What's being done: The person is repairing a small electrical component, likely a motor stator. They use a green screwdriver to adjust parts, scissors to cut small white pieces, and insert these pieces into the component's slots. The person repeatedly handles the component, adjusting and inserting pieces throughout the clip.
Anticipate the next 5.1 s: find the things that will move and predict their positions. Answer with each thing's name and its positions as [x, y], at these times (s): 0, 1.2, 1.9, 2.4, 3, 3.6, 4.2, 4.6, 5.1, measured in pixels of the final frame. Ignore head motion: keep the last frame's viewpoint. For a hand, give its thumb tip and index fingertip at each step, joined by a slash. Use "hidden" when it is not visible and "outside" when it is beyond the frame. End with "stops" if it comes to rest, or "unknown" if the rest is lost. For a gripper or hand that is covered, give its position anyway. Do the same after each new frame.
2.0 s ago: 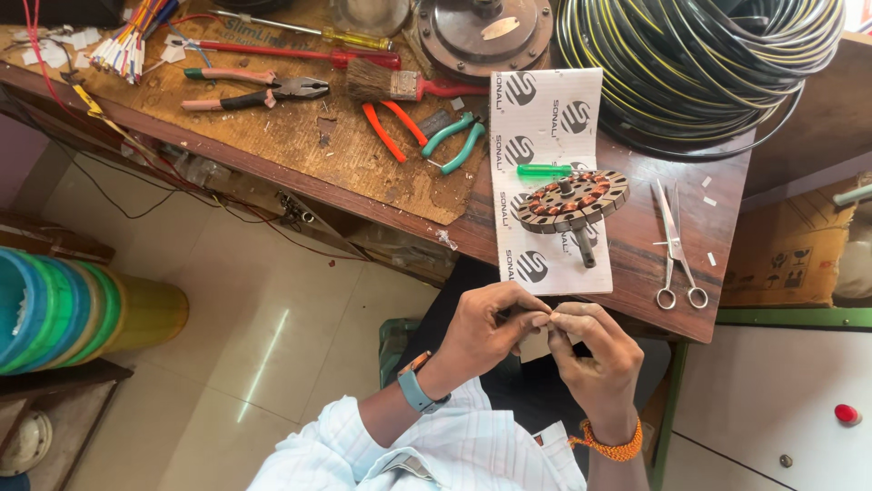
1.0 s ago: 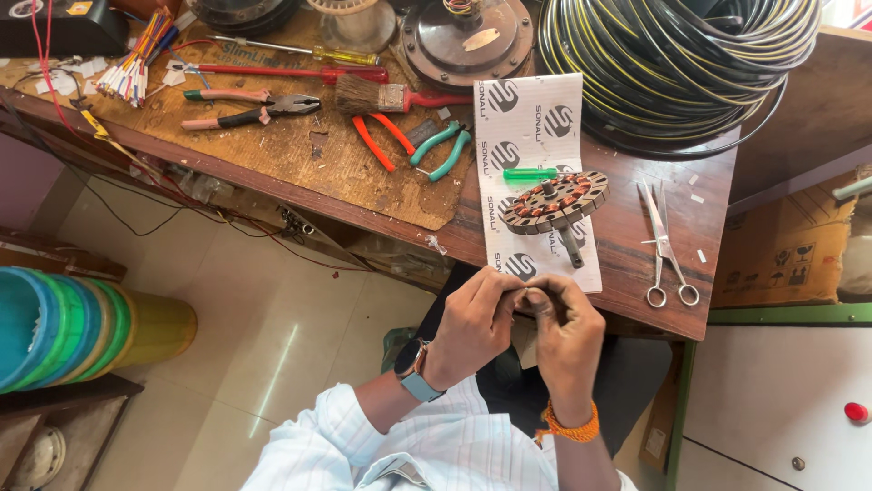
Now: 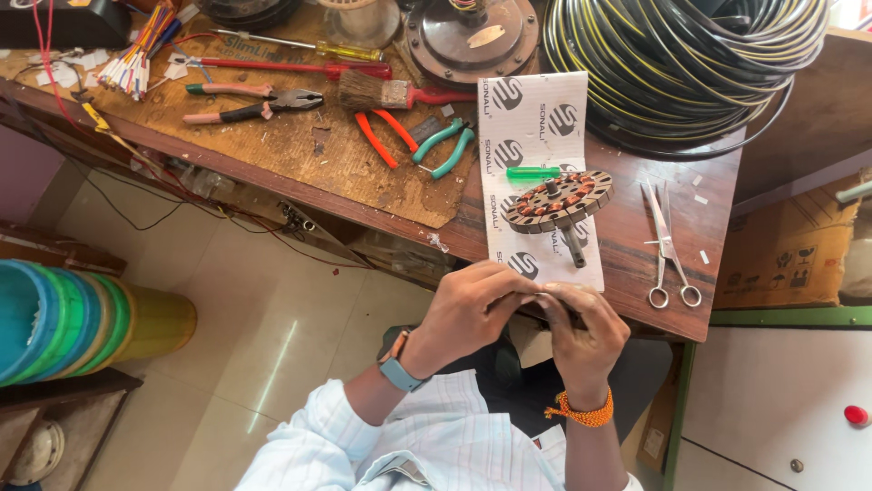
copper-wound motor stator with shaft: [557, 200] [557, 200] [557, 200] [557, 200] [557, 200] [572, 183] [561, 187] [569, 186] [576, 182]
small white insulation piece: [540, 293] [549, 305] [534, 303] [534, 336] [597, 330] [655, 278] [579, 210] [577, 217] [575, 225]
left hand: [526, 296]/[532, 288] [539, 308]/[540, 300] [526, 307]/[525, 296] [528, 349]/[530, 329] [554, 291]/[560, 232] [571, 195]/[577, 136] [566, 200]/[566, 127] [571, 198]/[579, 172] [570, 192]/[579, 169]
right hand: [542, 294]/[551, 286] [553, 308]/[555, 298] [531, 309]/[542, 299] [549, 332]/[546, 331] [605, 338]/[600, 332] [653, 282]/[662, 273] [572, 215]/[576, 212] [579, 214]/[590, 215] [583, 222]/[594, 222]

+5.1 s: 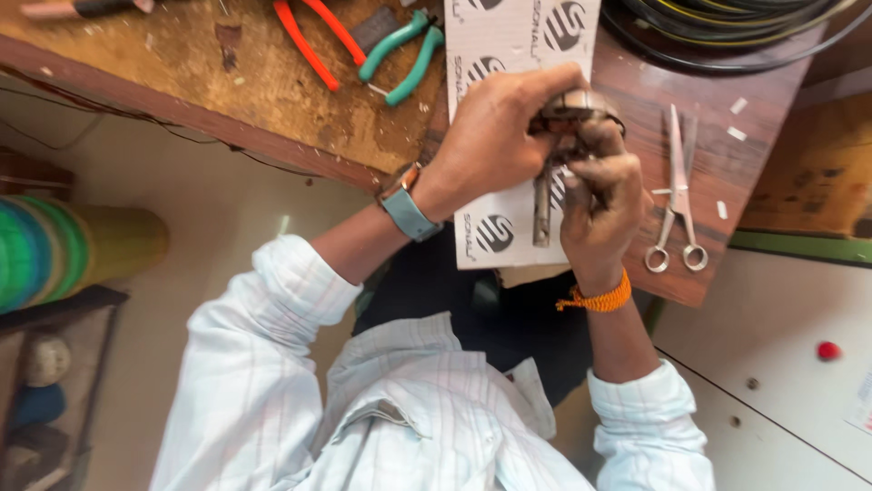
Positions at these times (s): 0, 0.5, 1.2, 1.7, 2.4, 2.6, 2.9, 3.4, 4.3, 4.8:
copper-wound motor stator with shaft: [570, 117] [557, 120] [544, 120] [554, 132] [548, 124] [554, 122] [570, 116] [562, 121] [585, 127] [583, 129]
small white insulation piece: [564, 169] [588, 121] [572, 127] [575, 139] [576, 137] [577, 139] [580, 133] [575, 132] [588, 142] [590, 143]
left hand: [561, 125]/[576, 95] [564, 126]/[571, 95] [560, 127]/[561, 96] [572, 159]/[568, 110] [564, 144]/[572, 127] [567, 148]/[574, 119] [570, 141]/[565, 117] [568, 139]/[553, 121] [571, 152]/[562, 130] [579, 153]/[553, 132]
right hand: [574, 167]/[588, 165] [593, 126]/[607, 125] [590, 140]/[587, 126] [583, 144]/[590, 132] [594, 133]/[595, 139] [597, 144]/[596, 145] [605, 139]/[593, 137] [610, 141]/[592, 137] [598, 148]/[603, 145] [595, 149]/[599, 149]

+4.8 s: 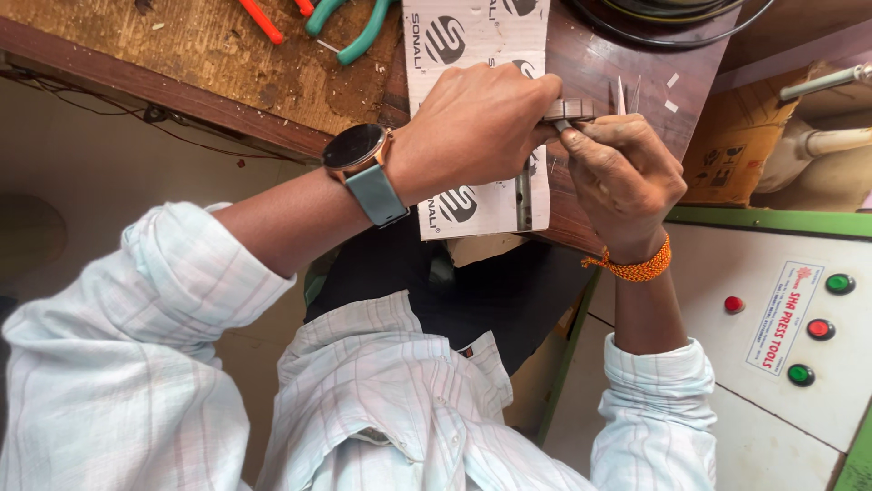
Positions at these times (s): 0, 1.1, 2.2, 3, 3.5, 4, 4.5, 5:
copper-wound motor stator with shaft: [561, 110] [552, 101] [531, 132] [520, 158] [520, 173] [521, 183] [525, 177] [507, 163]
left hand: [549, 135]/[524, 113] [539, 125]/[518, 105] [515, 157]/[533, 124] [521, 186]/[511, 137] [526, 194]/[513, 152] [518, 214]/[511, 164] [518, 209]/[517, 171] [485, 196]/[508, 155]
right hand: [564, 132]/[571, 132] [555, 127]/[556, 114] [546, 135]/[582, 98] [519, 174]/[546, 128] [526, 182]/[544, 158] [539, 199]/[567, 156] [549, 186]/[559, 171] [557, 185]/[552, 156]

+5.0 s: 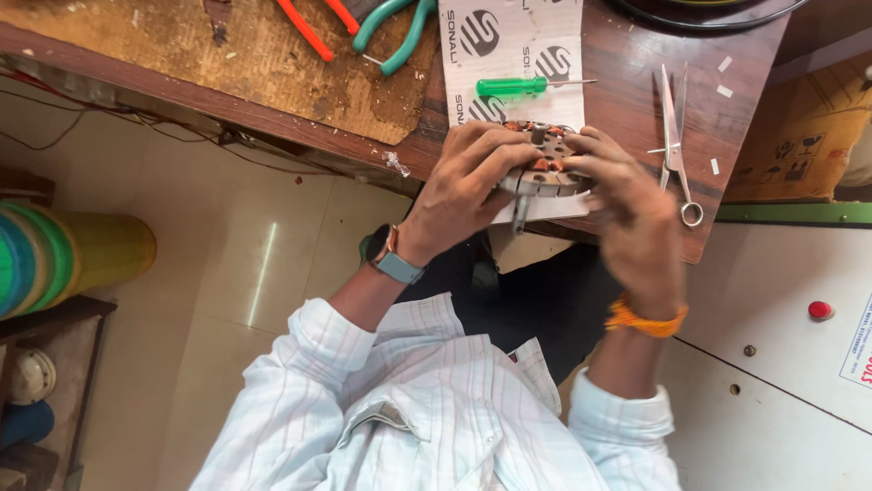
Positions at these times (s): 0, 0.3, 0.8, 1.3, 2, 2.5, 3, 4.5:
copper-wound motor stator with shaft: [537, 158] [542, 161] [522, 120] [541, 117] [554, 124] [551, 120] [550, 119] [552, 102]
green screwdriver: [518, 86] [518, 86] [582, 92] [733, 196] [674, 195] [635, 190] [607, 201] [658, 100]
white Sonali printed cardboard sheet: [515, 71] [515, 71] [526, 146] [523, 64] stops
left hand: [517, 191]/[537, 150] [516, 185]/[532, 144] [507, 141]/[501, 101] [529, 140]/[532, 94] [537, 149]/[558, 109] [534, 140]/[554, 98] [542, 140]/[548, 102] [542, 136]/[555, 93]
right hand: [585, 178]/[582, 150] [558, 85]/[551, 62] [598, 96]/[596, 72] [697, 198]/[788, 147] [633, 176]/[704, 177] [589, 176]/[610, 154] [578, 169]/[590, 153] [626, 129]/[650, 123]

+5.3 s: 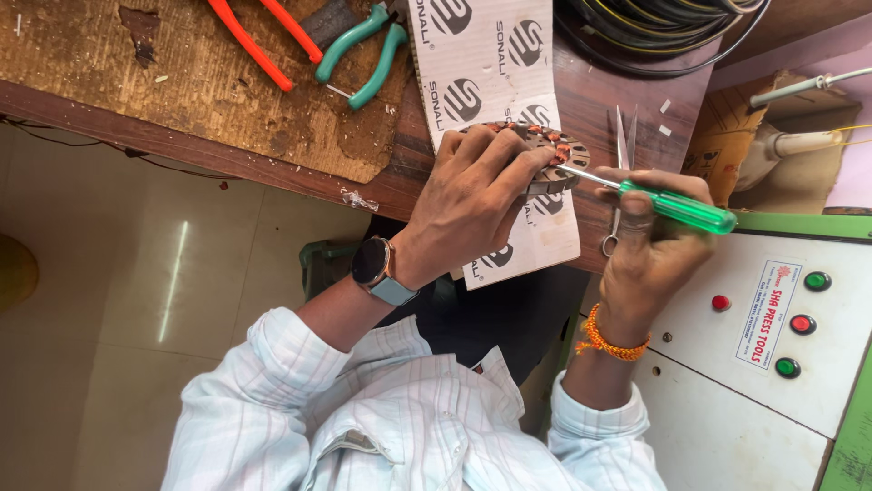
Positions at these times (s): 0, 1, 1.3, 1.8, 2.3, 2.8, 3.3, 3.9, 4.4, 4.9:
copper-wound motor stator with shaft: [534, 158] [543, 190] [544, 195] [551, 197] [567, 186] [564, 186] [546, 193] [540, 193] [525, 208] [532, 193]
green screwdriver: [670, 205] [712, 254] [674, 264] [643, 244] [611, 270] [606, 264] [622, 283] [597, 253] [603, 131] [525, 120]
left hand: [524, 185]/[548, 145] [500, 169]/[520, 144] [506, 167]/[526, 138] [512, 188]/[561, 149] [520, 176]/[563, 148] [518, 167]/[556, 145] [512, 167]/[551, 147] [513, 172]/[553, 141] [505, 184]/[536, 120] [497, 181]/[526, 124]
right hand: [624, 191]/[633, 174] [699, 243]/[680, 221] [642, 243]/[638, 222] [610, 217]/[614, 197] [580, 234]/[591, 215] [575, 230]/[580, 221] [594, 248]/[600, 230] [561, 216]/[580, 203] [590, 134]/[595, 141] [525, 181]/[537, 112]

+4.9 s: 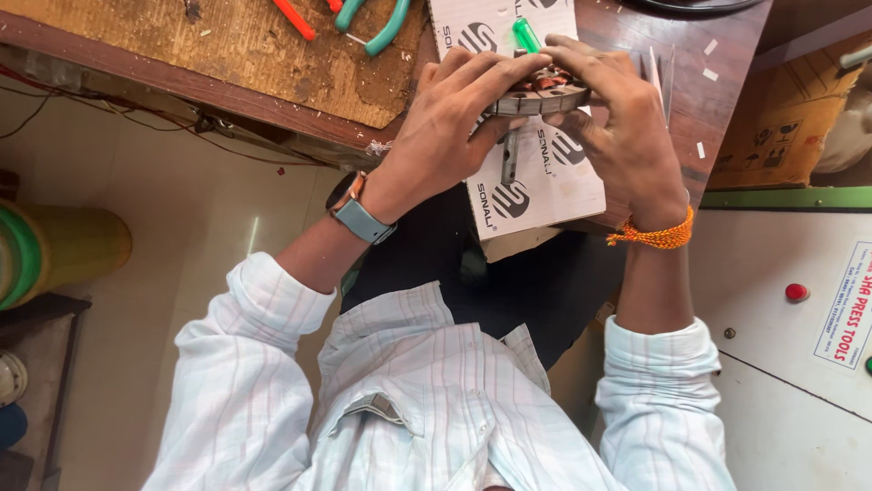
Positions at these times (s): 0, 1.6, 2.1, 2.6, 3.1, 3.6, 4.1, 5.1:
copper-wound motor stator with shaft: [531, 94] [551, 88] [551, 88] [551, 88] [540, 65] [519, 76] [533, 72] [529, 71]
small white insulation piece: hidden hidden [520, 206] [600, 172] [628, 157] [558, 81] [563, 81] [549, 84]
right hand: [539, 116]/[550, 42] [669, 226]/[647, 229] [522, 210]/[530, 198] [602, 178]/[603, 167] [624, 153]/[638, 150] [566, 83]/[573, 79] [570, 80]/[580, 76] [560, 86]/[571, 78]

